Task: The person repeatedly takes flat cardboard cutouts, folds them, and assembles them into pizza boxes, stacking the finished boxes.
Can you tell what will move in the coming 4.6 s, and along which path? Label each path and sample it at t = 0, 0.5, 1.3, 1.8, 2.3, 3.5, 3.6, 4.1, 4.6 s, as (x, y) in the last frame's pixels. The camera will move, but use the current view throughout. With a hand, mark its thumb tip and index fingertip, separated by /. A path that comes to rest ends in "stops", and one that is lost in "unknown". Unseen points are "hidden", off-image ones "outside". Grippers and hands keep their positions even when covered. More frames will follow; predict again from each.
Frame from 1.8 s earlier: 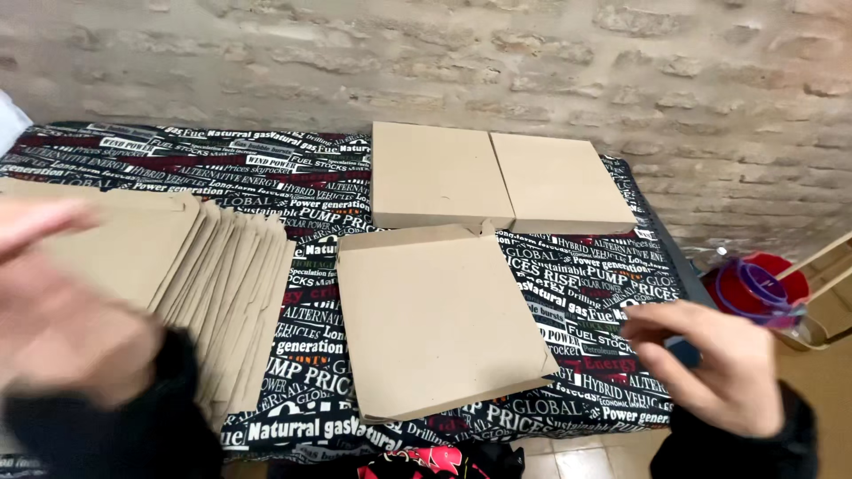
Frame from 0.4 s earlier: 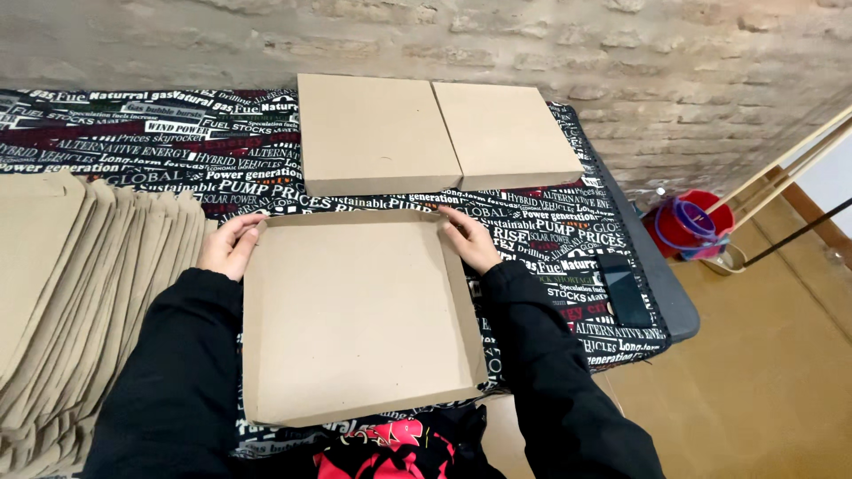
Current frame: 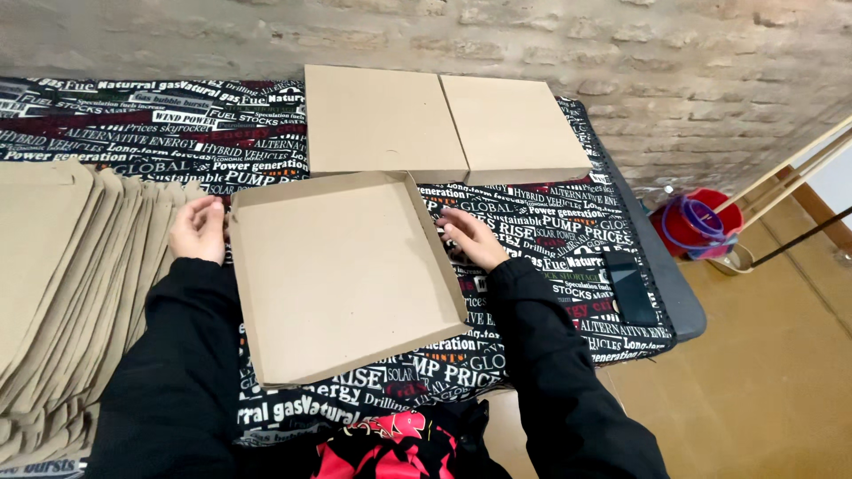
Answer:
cardboard pizza box lid: (29, 246) (29, 246) outside outside outside outside outside outside outside
left hand: (220, 206)/(214, 199) (271, 371)/(249, 322) (37, 368)/(17, 334) outside outside outside outside outside outside
right hand: (447, 224)/(442, 208) (441, 243)/(435, 221) (527, 299)/(525, 285) (398, 367)/(391, 358) (357, 392)/(347, 387) (100, 457)/(108, 444) (96, 451)/(107, 438) outside/(86, 478) (249, 324)/(273, 275)

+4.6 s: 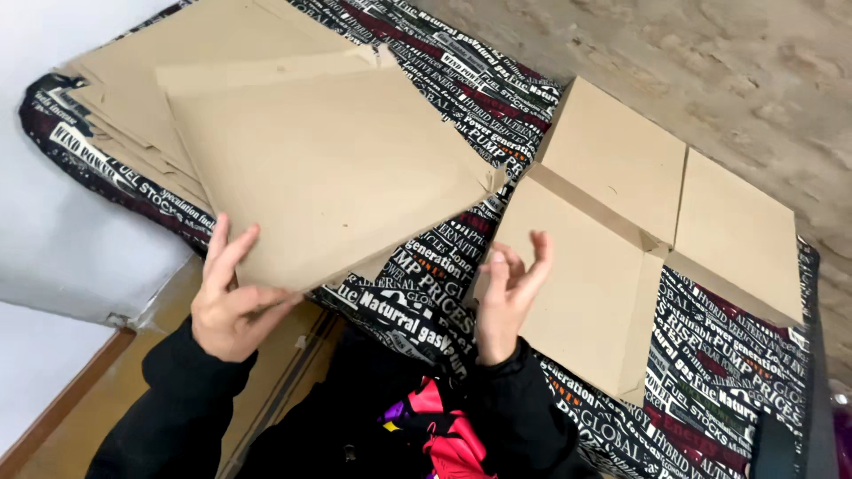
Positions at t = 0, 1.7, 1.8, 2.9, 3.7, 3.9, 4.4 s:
cardboard pizza box base: (579, 282) (579, 282) (579, 282) (579, 282) (579, 282) (579, 282) (542, 267)
cardboard pizza box lid: (326, 166) (380, 211) (391, 221) (405, 262) (641, 272) (767, 306) outside
left hand: (300, 291)/(289, 293) (209, 310)/(211, 290) (215, 318)/(205, 278) (209, 297)/(263, 206) (495, 197)/(513, 100) (495, 297)/(510, 223) (466, 303)/(458, 298)
right hand: (494, 254)/(531, 230) (579, 248)/(563, 209) (584, 245)/(568, 210) (616, 245)/(590, 223) (847, 407)/(808, 349) outside outside

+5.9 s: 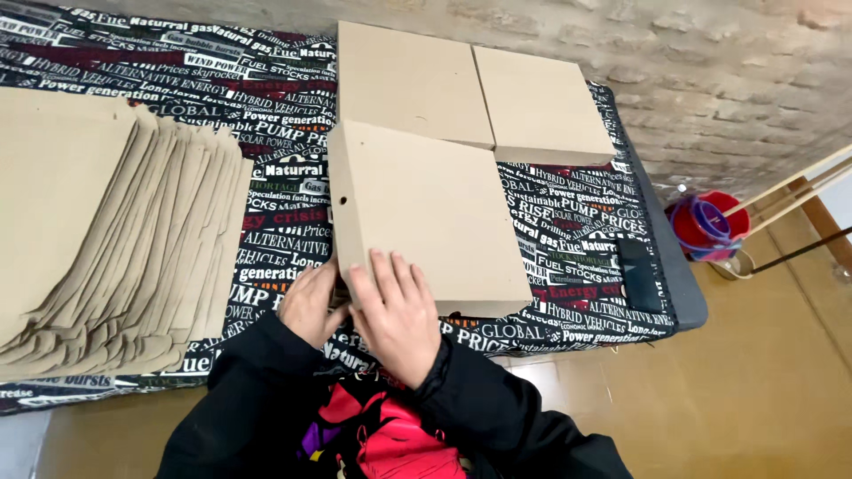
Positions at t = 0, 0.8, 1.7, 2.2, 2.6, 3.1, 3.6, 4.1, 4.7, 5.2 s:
cardboard pizza box lid: (429, 220) (422, 213) (448, 191) (532, 128) (564, 104) (555, 76) (552, 84) stops
cardboard pizza box base: (51, 193) (51, 193) (51, 193) (51, 193) (51, 193) (51, 193) outside outside (315, 254) (319, 256)
left hand: (353, 302)/(340, 270) (337, 193)/(312, 166) (350, 92)/(354, 94) (430, 126)/(417, 109) (370, 164)/(367, 137) (246, 248)/(240, 218) (27, 298)/outside (51, 272)/(52, 266) (332, 367)/(336, 360) (291, 399)/(288, 394)
right hand: (353, 302)/(355, 262) (451, 295)/(472, 261) (529, 263)/(553, 246) (606, 176)/(612, 180) (623, 143)/(648, 164) (518, 131)/(548, 123) (494, 154)/(516, 139) (475, 175)/(480, 159) (470, 184)/(453, 179) (429, 224)/(419, 200)

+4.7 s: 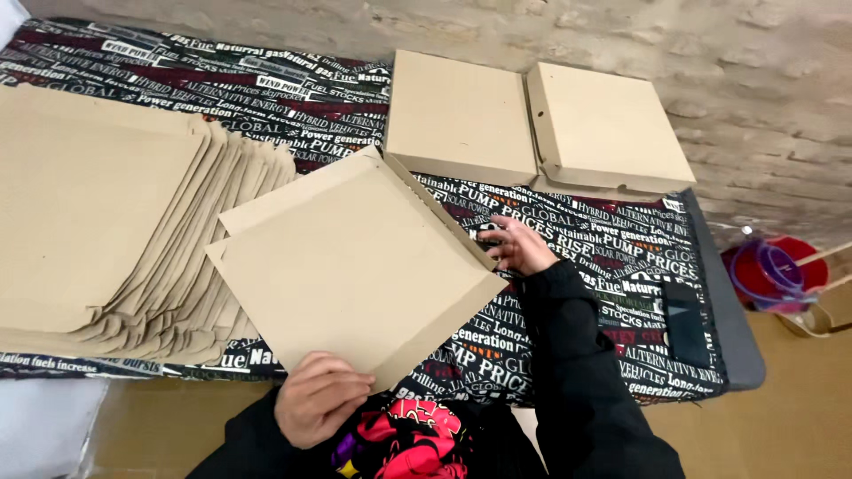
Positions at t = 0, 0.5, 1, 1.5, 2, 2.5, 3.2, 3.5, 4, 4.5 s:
cardboard pizza box base: (357, 273) (359, 274) (365, 276) (368, 272) (373, 275) (385, 279) (434, 274) (434, 269) (436, 264) (468, 248)
left hand: (361, 392)/(365, 385) (321, 414)/(319, 409) (335, 420)/(339, 410) (344, 414)/(346, 406) (369, 412)/(357, 406) (363, 404)/(345, 417) (354, 373)/(349, 356) (353, 364)/(345, 364) (360, 369)/(349, 351) (377, 331)/(375, 333)
right hand: (511, 221)/(495, 214) (468, 256)/(460, 231) (471, 252)/(464, 231) (473, 252)/(464, 232) (471, 256)/(459, 236) (492, 282)/(480, 257) (542, 308)/(540, 290) (542, 312)/(537, 293) (547, 314)/(541, 297) (572, 312)/(571, 285)

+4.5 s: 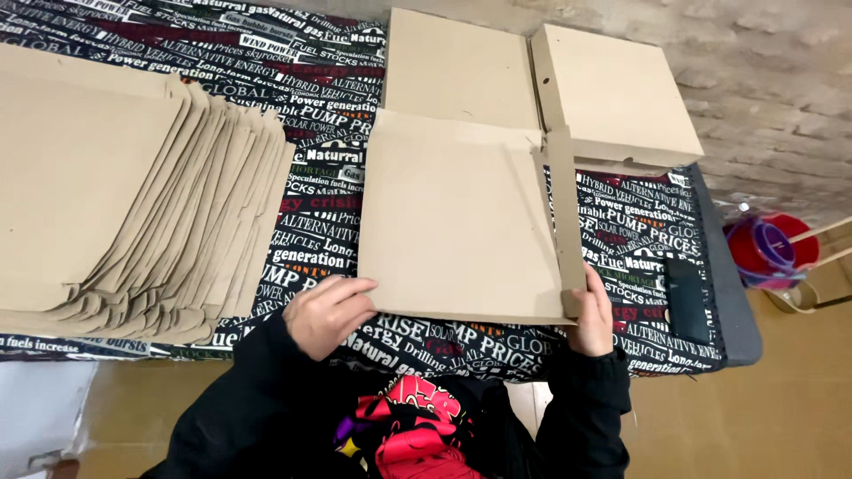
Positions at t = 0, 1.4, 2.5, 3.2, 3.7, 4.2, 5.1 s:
cardboard pizza box lid: (73, 173) outside outside (76, 280) (45, 273) (14, 246) (393, 308)
left hand: (374, 306)/(372, 308) (85, 264)/(69, 274) (59, 338)/(78, 349) (49, 439)/(37, 396) (98, 412)/(85, 412) (60, 404)/(47, 400) (216, 430)/(224, 349)
right hand: (575, 286)/(574, 259) (471, 311)/(481, 281) (246, 359)/(226, 307) (224, 297)/(232, 288) (208, 310)/(216, 302) (230, 305)/(233, 270) (571, 214)/(549, 196)

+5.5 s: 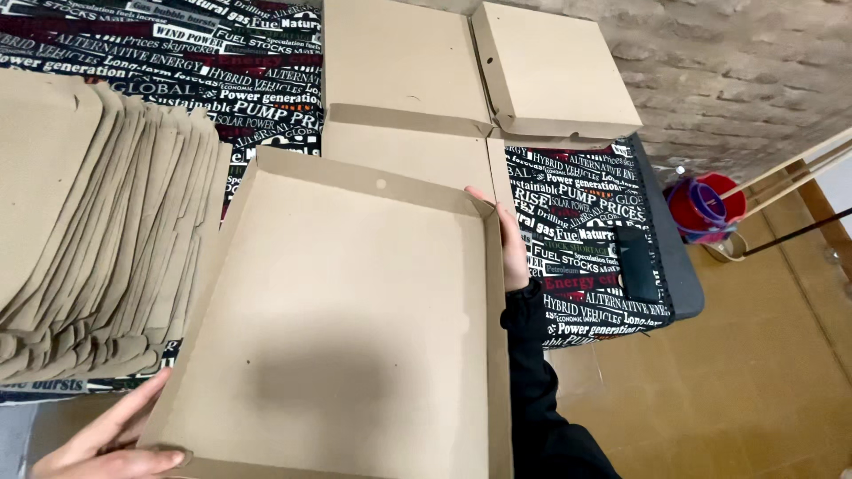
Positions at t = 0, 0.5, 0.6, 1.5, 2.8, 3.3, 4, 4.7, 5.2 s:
cardboard pizza box base: (415, 146) (415, 146) (415, 146) (388, 220) (375, 214) hidden hidden hidden hidden
cardboard pizza box lid: (343, 319) (405, 278) (455, 253) (691, 216) (435, 134) (408, 214) (404, 215) (420, 146) (417, 53)
left hand: (180, 453)/(180, 355) (255, 342)/(251, 318) (289, 309)/(268, 257) (271, 332)/(273, 324) (339, 311)/(329, 311) (326, 300)/(294, 243) (321, 120)/(304, 117) (337, 37)/(315, 37) (380, 121)/(368, 92)
right hand: (504, 204)/(472, 190) (575, 227)/(559, 211) (626, 230)/(612, 213) (847, 330)/outside (437, 245)/(445, 225) (309, 310)/(307, 291) (476, 301)/(520, 251) (493, 231)/(526, 190) (478, 135)/(496, 112)

